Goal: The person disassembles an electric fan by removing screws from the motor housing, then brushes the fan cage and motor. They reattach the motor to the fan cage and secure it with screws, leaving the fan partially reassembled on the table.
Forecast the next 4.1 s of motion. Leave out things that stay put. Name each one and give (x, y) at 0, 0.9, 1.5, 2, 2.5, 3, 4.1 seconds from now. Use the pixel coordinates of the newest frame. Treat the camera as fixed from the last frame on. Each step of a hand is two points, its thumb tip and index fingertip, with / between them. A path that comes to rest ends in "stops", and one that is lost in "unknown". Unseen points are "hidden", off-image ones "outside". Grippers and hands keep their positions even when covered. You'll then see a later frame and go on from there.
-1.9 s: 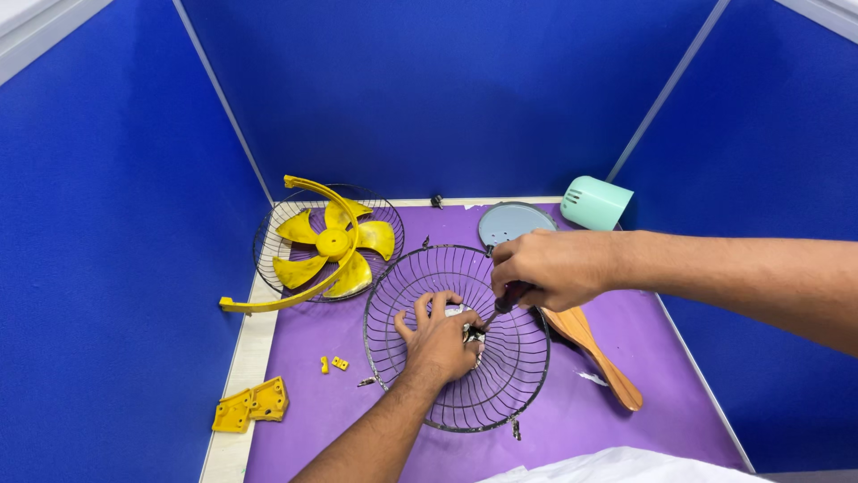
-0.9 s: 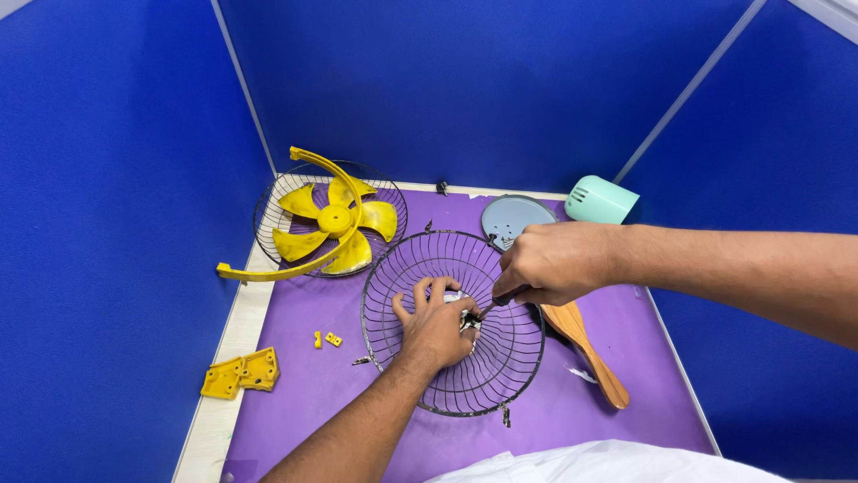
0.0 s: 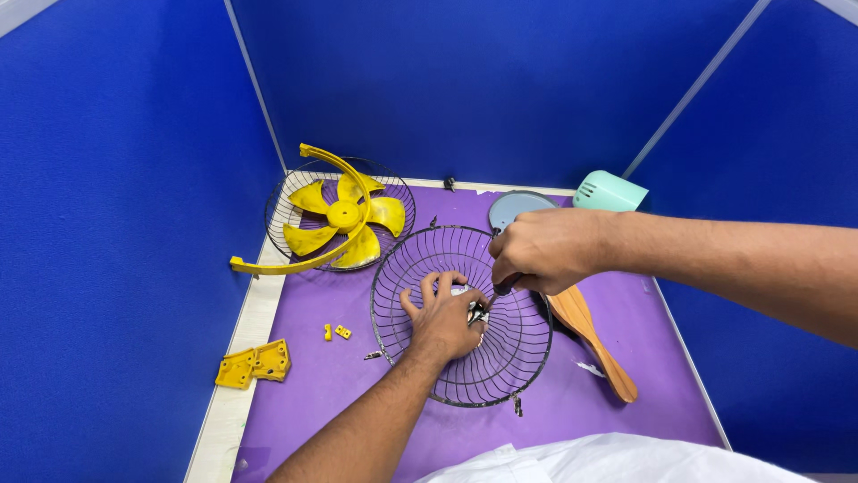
red and black screwdriver: (503, 287) (512, 289) (520, 286) (481, 298) (470, 297) (454, 275) (494, 263)
left hand: (484, 335)/(485, 311) (482, 334)/(468, 309) stops
right hand: (520, 289)/(508, 286) (525, 300)/(506, 293) (540, 294)/(507, 274) (513, 290)/(498, 283) (530, 292)/(503, 297) (505, 276)/(501, 272) (515, 280)/(513, 278)

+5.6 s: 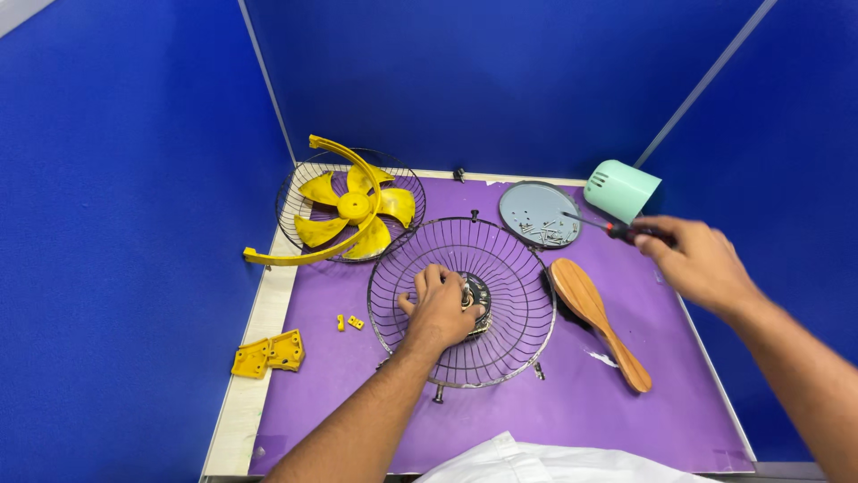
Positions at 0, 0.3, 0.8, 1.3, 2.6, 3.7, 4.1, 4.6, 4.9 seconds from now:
red and black screwdriver: (622, 232) (651, 293) (609, 246) stops
wooden brush: (597, 319) (597, 319) (580, 301) (604, 301) stops
left hand: (481, 315)/(461, 288) (466, 312)/(463, 293) (469, 312)/(462, 301) (467, 314)/(460, 305) (464, 316)/(459, 303) (464, 317)/(459, 305) (464, 317)/(459, 305) (463, 319)/(459, 301) (458, 326)/(452, 290)
right hand: (646, 244)/(641, 228) (643, 334)/(638, 307) (581, 313)/(608, 280) (558, 264)/(560, 253) (575, 262)/(581, 246) (538, 250)/(534, 240) (523, 248)/(526, 241) stops

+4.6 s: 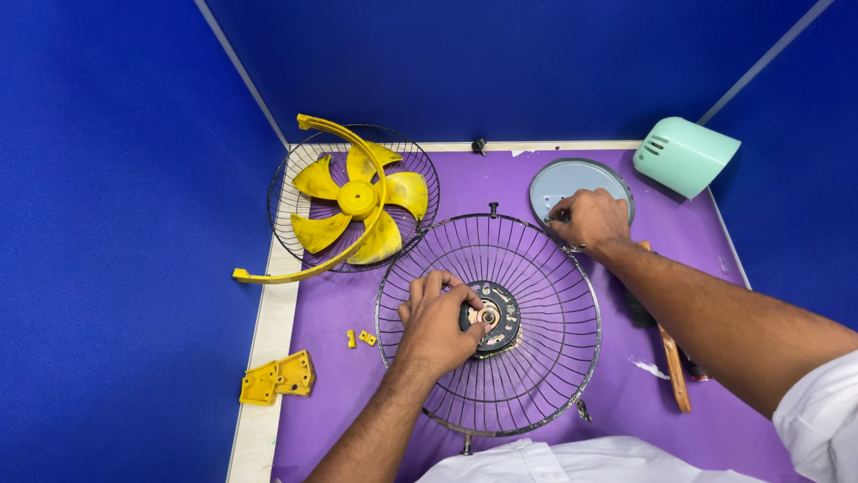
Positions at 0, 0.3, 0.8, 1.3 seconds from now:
left hand: (481, 333)/(476, 310) (475, 343)/(467, 299) (443, 324)/(432, 282) (393, 304)/(418, 296)
right hand: (553, 227)/(553, 218) (553, 230)/(553, 224) (562, 224)/(560, 224) (579, 215)/(581, 211)

